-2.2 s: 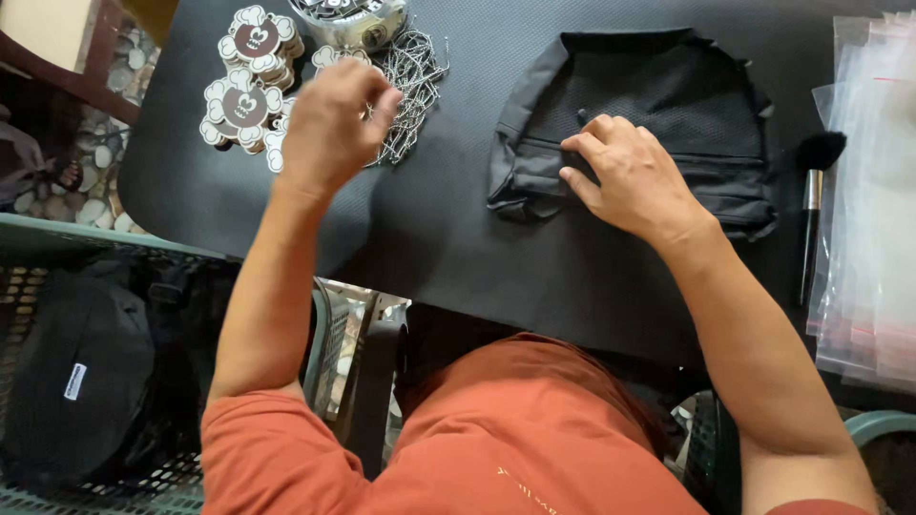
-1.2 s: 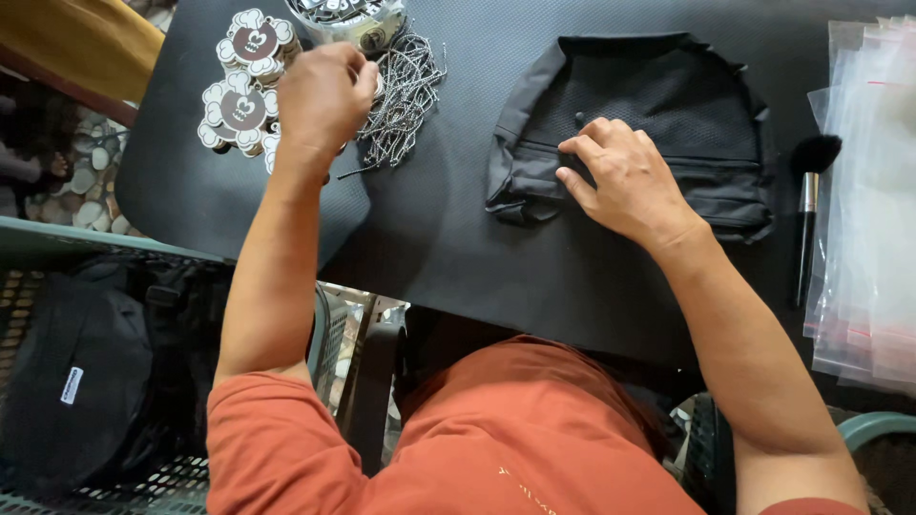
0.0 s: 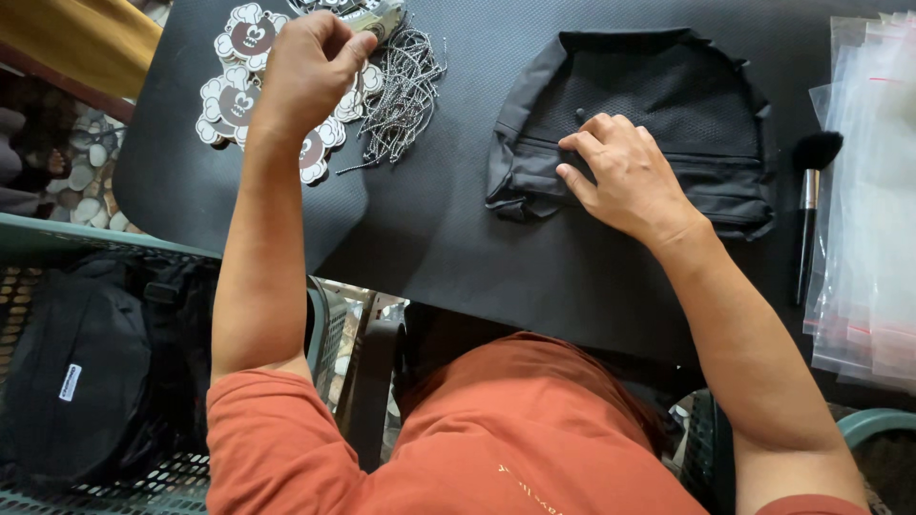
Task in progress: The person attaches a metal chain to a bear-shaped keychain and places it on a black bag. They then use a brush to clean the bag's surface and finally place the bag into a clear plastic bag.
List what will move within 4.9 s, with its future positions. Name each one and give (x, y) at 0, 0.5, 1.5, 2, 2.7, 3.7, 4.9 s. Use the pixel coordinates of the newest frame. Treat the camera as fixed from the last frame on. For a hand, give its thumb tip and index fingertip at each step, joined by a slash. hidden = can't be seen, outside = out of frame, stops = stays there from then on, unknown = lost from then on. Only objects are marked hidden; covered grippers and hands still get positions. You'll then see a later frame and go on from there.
short metal ball chain: (356, 79) (327, 54) (659, 90) (652, 91) hidden (645, 59) (605, 104)
brown and white bear-shaped keychain tag: (308, 149) (308, 149) hidden hidden (646, 35) (584, 63) (563, 73)
left hand: (373, 38)/(356, 56) outside/(336, 27) (374, 93)/(323, 76) (365, 91)/(307, 40) (614, 81)/(597, 14) (584, 78)/(583, 72) (565, 79)/(568, 75)
right hand: (562, 171)/(567, 145) (563, 170)/(567, 144) (696, 90)/(689, 80) (676, 99)/(665, 93) (667, 60)/(658, 68) (672, 72)/(662, 41) (615, 107)/(617, 112)

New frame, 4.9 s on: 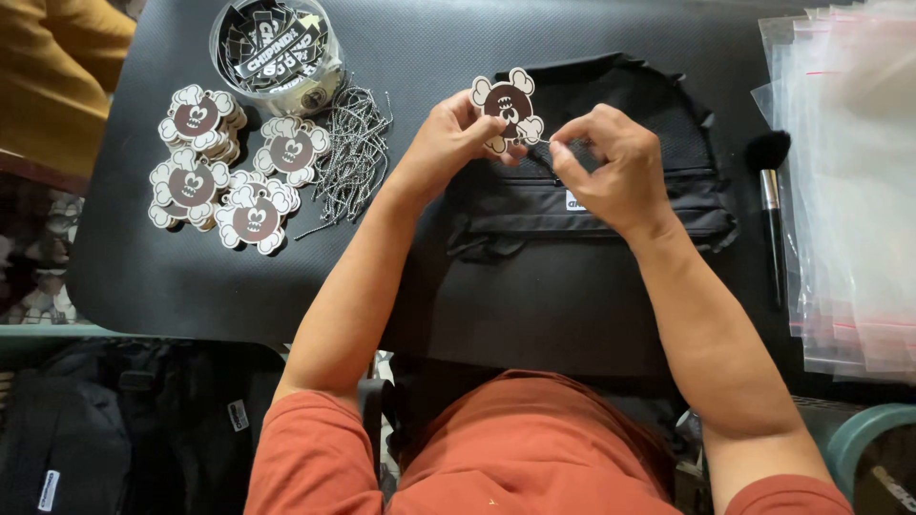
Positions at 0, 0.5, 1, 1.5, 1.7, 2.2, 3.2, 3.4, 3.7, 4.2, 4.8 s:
brown and white bear-shaped keychain tag: (507, 110) (509, 111) (509, 110) (512, 110) (512, 112) (511, 114) (511, 115) (512, 116) (515, 116) (527, 111) (522, 130)
left hand: (504, 121)/(507, 115) (506, 123)/(507, 113) (508, 121)/(508, 116) (511, 122)/(511, 118) (512, 122)/(512, 118) (511, 122)/(512, 121) (511, 125)/(505, 126) (509, 124)/(497, 130) (509, 116)/(493, 131) (528, 146)/(525, 136) (522, 155)/(508, 162)
right hand: (556, 143)/(558, 148) (549, 149)/(552, 153) (543, 139)/(540, 132) (541, 137)/(543, 139) (536, 144)/(533, 139) (536, 144)/(534, 140) (529, 147)/(524, 141) (533, 149)/(520, 139) (521, 150)/(519, 142) (540, 137)/(544, 141) (520, 145)/(521, 138)

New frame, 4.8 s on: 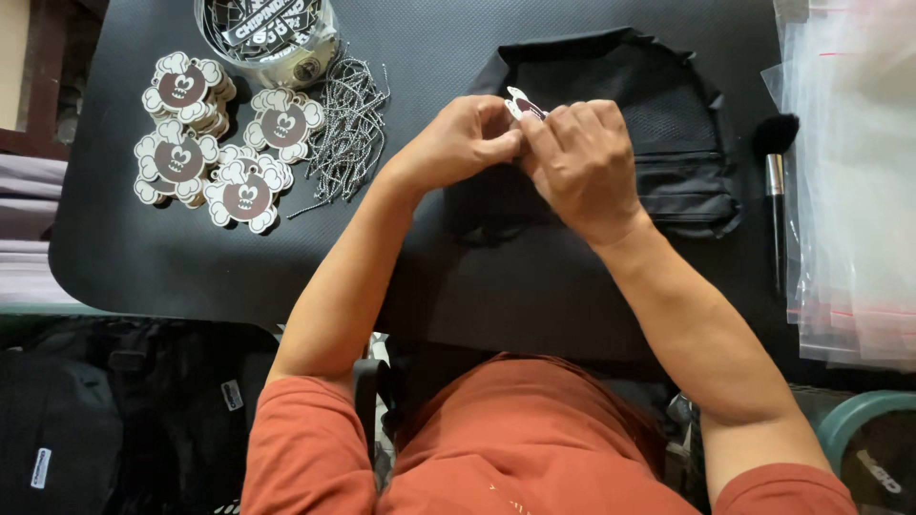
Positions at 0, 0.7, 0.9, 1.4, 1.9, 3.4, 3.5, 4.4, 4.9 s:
short metal ball chain: hidden (506, 187) (578, 144) (577, 144) (575, 143) (575, 141) (574, 141) (576, 137) (571, 134)
brown and white bear-shaped keychain tag: (525, 107) (514, 156) (515, 157) (517, 155) (520, 154) (512, 151) stops
left hand: (524, 134)/(510, 141) (482, 207)/(465, 203) (485, 205)/(470, 204) (474, 232)/(463, 230) (478, 235)/(465, 222) (466, 201)/(465, 199) (467, 201)/(464, 199) (467, 189)/(461, 190) (466, 191)/(462, 191)
right hand: (523, 122)/(525, 115) (497, 208)/(489, 178) (488, 207)/(490, 193) (486, 220)/(481, 215) (478, 212)/(482, 205) (478, 200)/(486, 197) (479, 200)/(486, 195) (498, 175)/(482, 174) (494, 182)/(490, 177)

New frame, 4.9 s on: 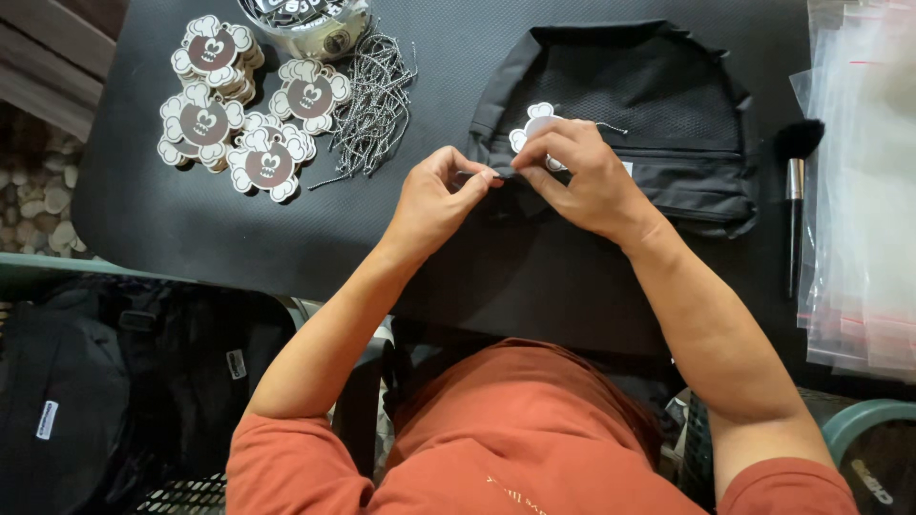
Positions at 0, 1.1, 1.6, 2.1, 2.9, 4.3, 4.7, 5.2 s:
short metal ball chain: (601, 124) (602, 126) (605, 127) (604, 127) (603, 129) (545, 152) (552, 153) (554, 179)
brown and white bear-shaped keychain tag: (541, 133) (541, 132) (541, 133) (540, 133) (540, 136) (530, 158) (547, 171) (542, 175)
left hand: (491, 175)/(486, 176) (492, 180)/(486, 180) (491, 179)/(486, 178) (495, 174)/(491, 172) (497, 194)/(500, 176) (544, 155)/(534, 150) (549, 164)/(544, 154) (551, 185)/(547, 176)
right hand: (520, 168)/(517, 162) (521, 174)/(507, 165) (513, 174)/(506, 164) (507, 192)/(499, 168) (505, 183)/(511, 176) (560, 162)/(558, 155) (562, 158)/(562, 150) (613, 212)/(634, 161)

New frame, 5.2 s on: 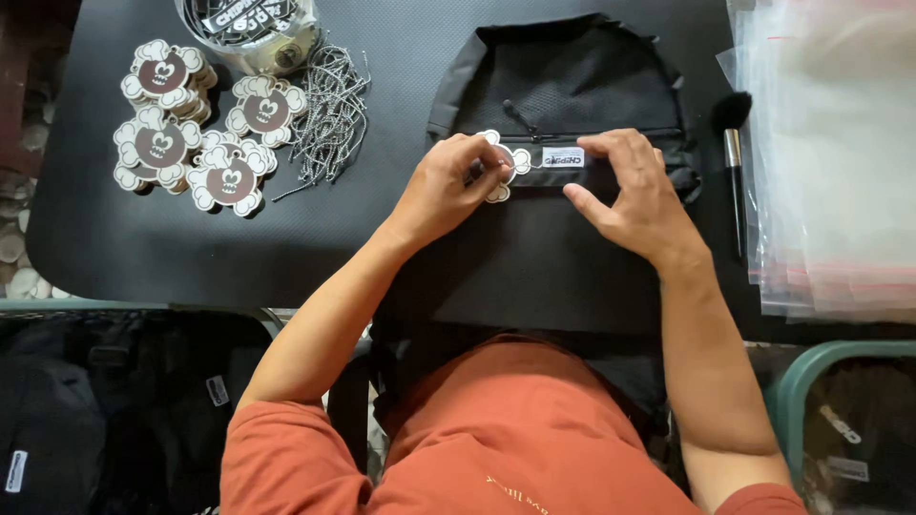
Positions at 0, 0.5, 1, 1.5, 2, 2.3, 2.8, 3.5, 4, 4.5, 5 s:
short metal ball chain: (508, 167) (513, 170) (525, 171) (529, 173) (537, 187) (534, 223) (522, 211) (515, 191) (507, 179) (514, 177) (516, 176)
brown and white bear-shaped keychain tag: (497, 164) (497, 166) (496, 169) (495, 170) (499, 183) (502, 216) stops
left hand: (506, 173)/(501, 166) (509, 172)/(501, 170) (511, 173)/(503, 169) (510, 175)/(499, 170) (510, 189)/(500, 183) (512, 230)/(506, 217) (513, 213)/(511, 202) (498, 186)/(497, 183) (502, 181)/(499, 172) (509, 182)/(508, 170) (514, 185)/(515, 177)
right hand: (567, 193)/(580, 143) (557, 181)/(563, 152) (555, 182)/(558, 157) (554, 186)/(553, 163) (568, 190)/(567, 190) (561, 241)/(568, 213) (535, 219)/(536, 215) (527, 203)/(528, 191) (519, 193)/(523, 179) (522, 184)/(526, 163) (523, 183)/(537, 140)

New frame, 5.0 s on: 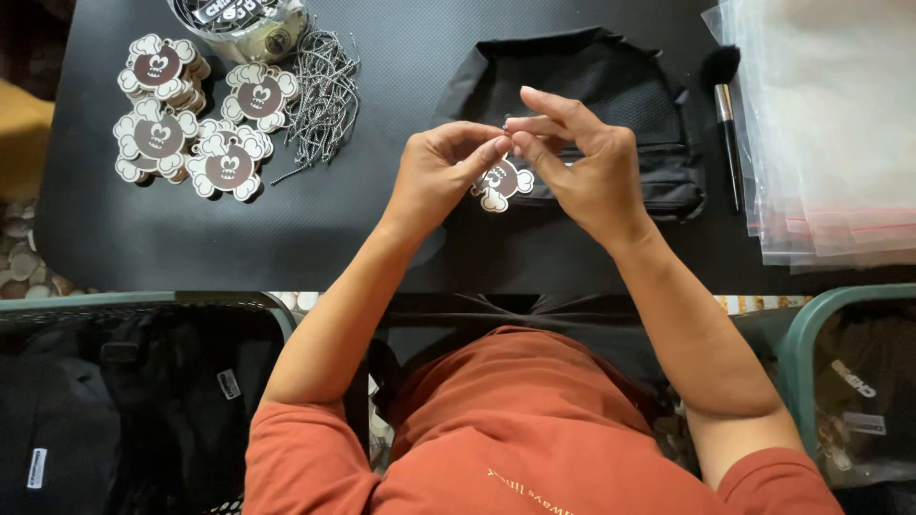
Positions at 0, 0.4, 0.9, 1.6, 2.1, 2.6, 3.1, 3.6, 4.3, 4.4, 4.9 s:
short metal ball chain: (507, 134) (510, 137) (505, 147) (499, 157) (502, 157) (491, 162) hidden hidden (482, 168) (482, 166) (485, 160)
left hand: (506, 145)/(507, 139) (505, 149)/(503, 146) (506, 153)/(503, 155) (499, 166)/(501, 156) (490, 168)/(494, 160) (490, 172)/(490, 166) (493, 173)/(485, 165) (488, 171)/(483, 165) (486, 175)/(480, 173) (485, 175)/(479, 173) (479, 170)/(472, 173)
right hand: (514, 139)/(524, 92) (528, 131)/(517, 103) (510, 145)/(510, 143) (510, 149)/(507, 150) (536, 166)/(530, 157) (526, 165)/(510, 153) (499, 175)/(477, 152) (497, 177)/(486, 149) (499, 170)/(493, 152) (500, 166)/(494, 153) (493, 175)/(498, 175)

